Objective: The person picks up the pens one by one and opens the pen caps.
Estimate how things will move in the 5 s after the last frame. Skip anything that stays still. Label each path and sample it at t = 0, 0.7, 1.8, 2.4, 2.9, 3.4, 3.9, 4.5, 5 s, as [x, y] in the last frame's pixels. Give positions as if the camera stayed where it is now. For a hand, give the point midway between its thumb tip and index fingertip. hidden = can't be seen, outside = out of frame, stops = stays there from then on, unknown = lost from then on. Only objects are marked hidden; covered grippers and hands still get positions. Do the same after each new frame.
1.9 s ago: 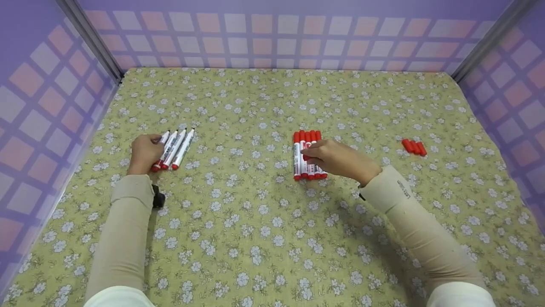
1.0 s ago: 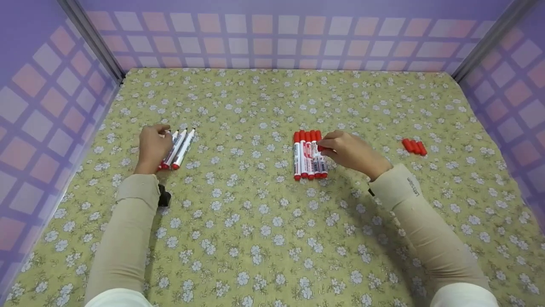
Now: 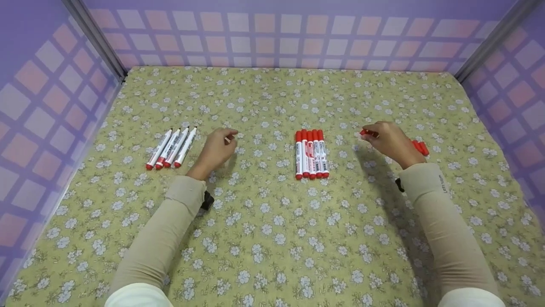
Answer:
red marker cap: [365, 132] [388, 135] [403, 142] [402, 142] [401, 145] [401, 145] stops
white marker with dark print: [299, 157] [299, 157] [299, 157] [299, 157] [299, 157] [296, 157] [296, 156] [289, 153] [280, 137]
red marker cap: [298, 136] [298, 136] [298, 136] [298, 136] [299, 136] [298, 136] [298, 136] [296, 133] [295, 125]
left hand: [235, 133] [271, 138] [295, 141] [299, 143] [300, 143] [299, 144] [301, 145] [292, 140] [288, 127]
right hand: [359, 131] [381, 134] [394, 142] [395, 143] [394, 144] [394, 144] [395, 139] [394, 133] [387, 122]

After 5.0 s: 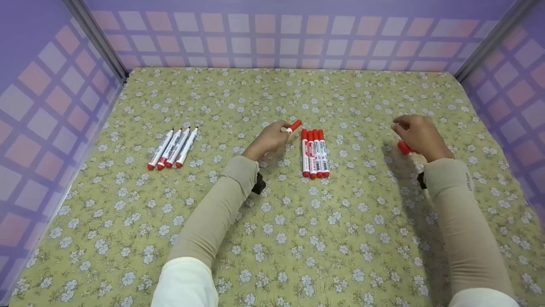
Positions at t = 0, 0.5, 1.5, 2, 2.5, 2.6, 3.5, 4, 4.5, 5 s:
white marker with dark print: [280, 136] [286, 131] [286, 136] [285, 137] [286, 141] stops
red marker cap: [295, 125] [305, 125] [317, 135] [316, 138] [315, 142] stops
left hand: [289, 127] [297, 125] [305, 132] [305, 135] [305, 140] [306, 141] [307, 144] [306, 147] [303, 147] [298, 143]
right hand: [387, 121] [360, 118] [310, 132] [305, 140] [312, 146] stops

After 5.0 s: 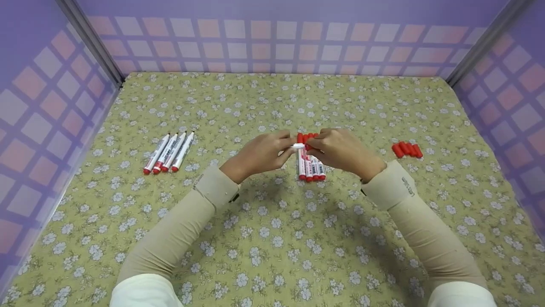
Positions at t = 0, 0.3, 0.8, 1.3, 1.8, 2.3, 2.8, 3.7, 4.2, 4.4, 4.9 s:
white marker with dark print: [280, 148] [274, 147] [254, 143] [224, 141] [196, 134] [171, 133] [155, 137] [149, 149] stops
left hand: [294, 147] [286, 146] [264, 140] [237, 136] [206, 126] [178, 122] [158, 128] [150, 144] stops

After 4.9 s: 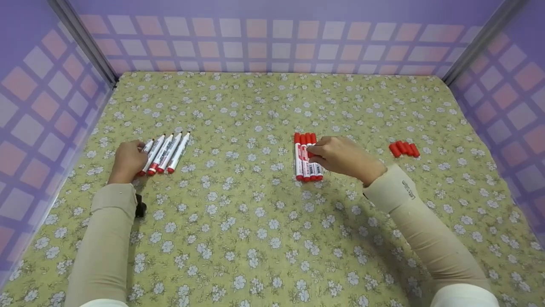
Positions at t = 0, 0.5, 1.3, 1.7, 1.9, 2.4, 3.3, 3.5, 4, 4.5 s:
red marker cap: [310, 155] [312, 154] [330, 142] [341, 137] [348, 136] [362, 131] [382, 139] [383, 142] [385, 148] [386, 151]
left hand: [144, 145] [143, 142] [157, 135] [186, 138] [203, 143] [239, 158] [276, 173] [280, 171] [289, 164] [292, 160]
right hand: [310, 157] [309, 154] [321, 142] [332, 137] [339, 135] [354, 130] [375, 138] [376, 140] [378, 145] [378, 148]

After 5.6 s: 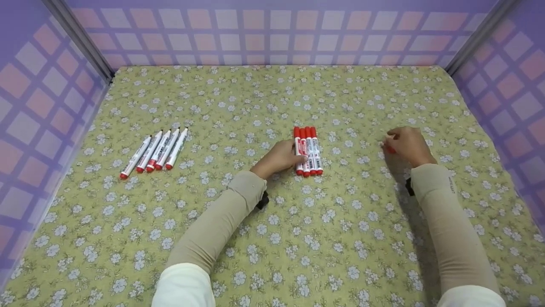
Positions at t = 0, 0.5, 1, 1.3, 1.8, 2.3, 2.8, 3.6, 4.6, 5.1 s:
white marker with red print: [298, 153] [297, 153] [297, 153] [296, 153] [296, 148] [295, 148] [293, 152] [292, 159] [283, 160] [282, 159]
red marker cap: [296, 132] [295, 132] [298, 133] [302, 131] [305, 125] [311, 124] [316, 131] [318, 150] [310, 154] [308, 154]
left hand: [302, 149] [300, 150] [303, 150] [297, 146] [297, 141] [298, 137] [299, 143] [298, 154] stops
right hand: [381, 133] [380, 134] [380, 132] [378, 131] [370, 129] [354, 125] [326, 128] [307, 151] [299, 156] [298, 156]

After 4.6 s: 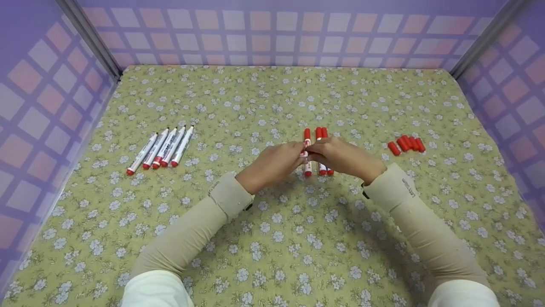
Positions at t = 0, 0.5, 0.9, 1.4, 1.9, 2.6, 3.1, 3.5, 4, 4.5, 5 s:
white marker with red print: [288, 159] [286, 157] [286, 158] [284, 157] [284, 156] [275, 152] [253, 142] [235, 140] [212, 137] [201, 145] [193, 147]
left hand: [303, 153] [301, 154] [300, 154] [298, 155] [298, 155] [282, 149] [259, 136] [241, 133] [216, 126] [200, 134] [193, 138]

